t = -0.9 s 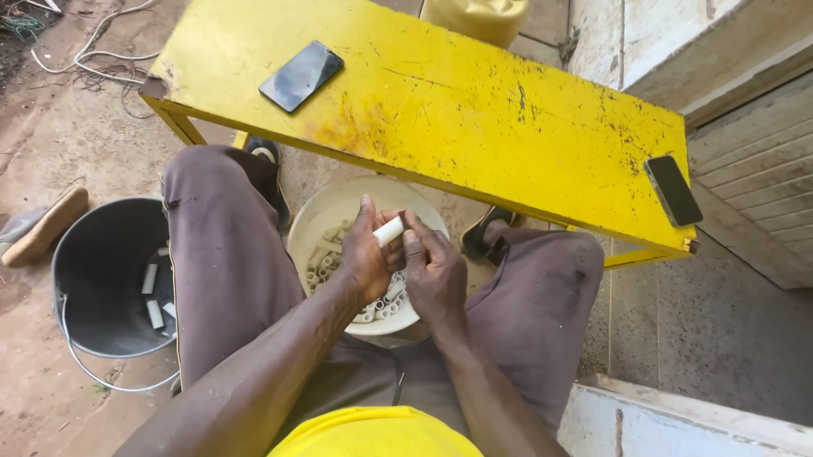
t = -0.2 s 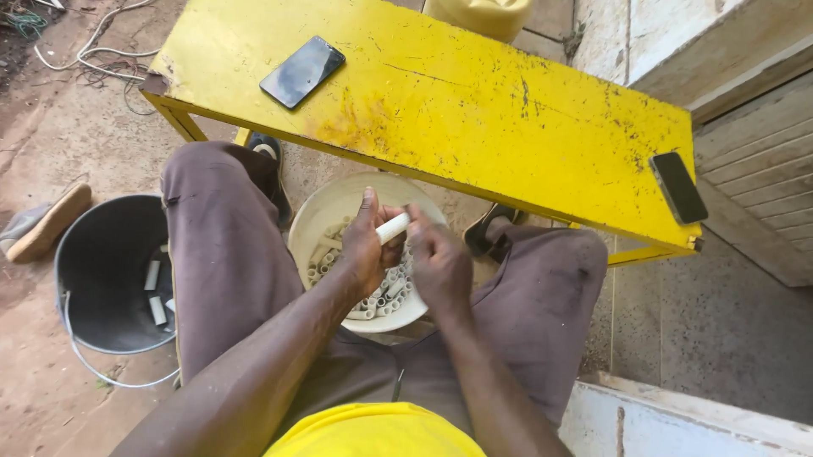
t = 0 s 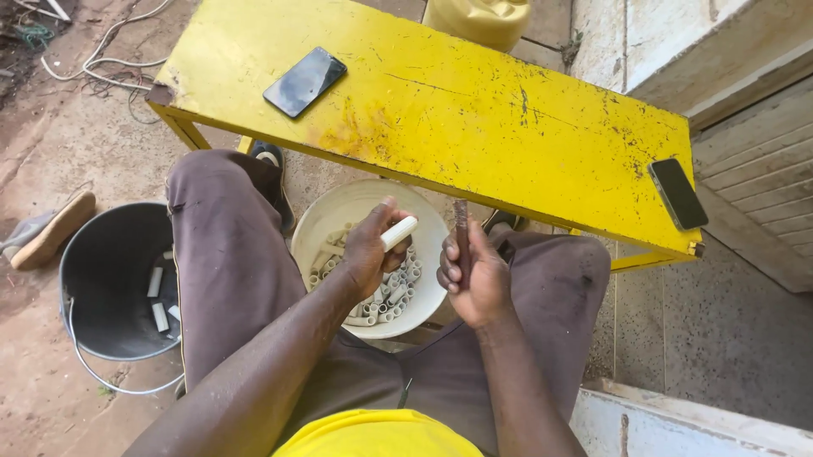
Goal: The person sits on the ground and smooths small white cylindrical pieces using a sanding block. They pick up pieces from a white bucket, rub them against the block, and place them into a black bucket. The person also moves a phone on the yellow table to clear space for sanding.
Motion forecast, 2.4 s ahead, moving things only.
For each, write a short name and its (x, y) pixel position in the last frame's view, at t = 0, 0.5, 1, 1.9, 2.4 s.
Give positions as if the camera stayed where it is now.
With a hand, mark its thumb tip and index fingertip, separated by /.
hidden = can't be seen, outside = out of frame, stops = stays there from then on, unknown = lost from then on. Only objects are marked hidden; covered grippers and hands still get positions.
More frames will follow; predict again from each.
narrow dark brown sanding tool: (462, 241) (456, 246) (416, 233) hidden hidden
left hand: (388, 199)/(412, 217) (407, 214)/(414, 204) (373, 193)/(413, 217) (360, 192)/(407, 220) (363, 196)/(411, 226)
right hand: (472, 224)/(445, 227) (465, 232)/(442, 226) (421, 242)/(418, 213) (393, 248)/(394, 259) (404, 237)/(400, 221)

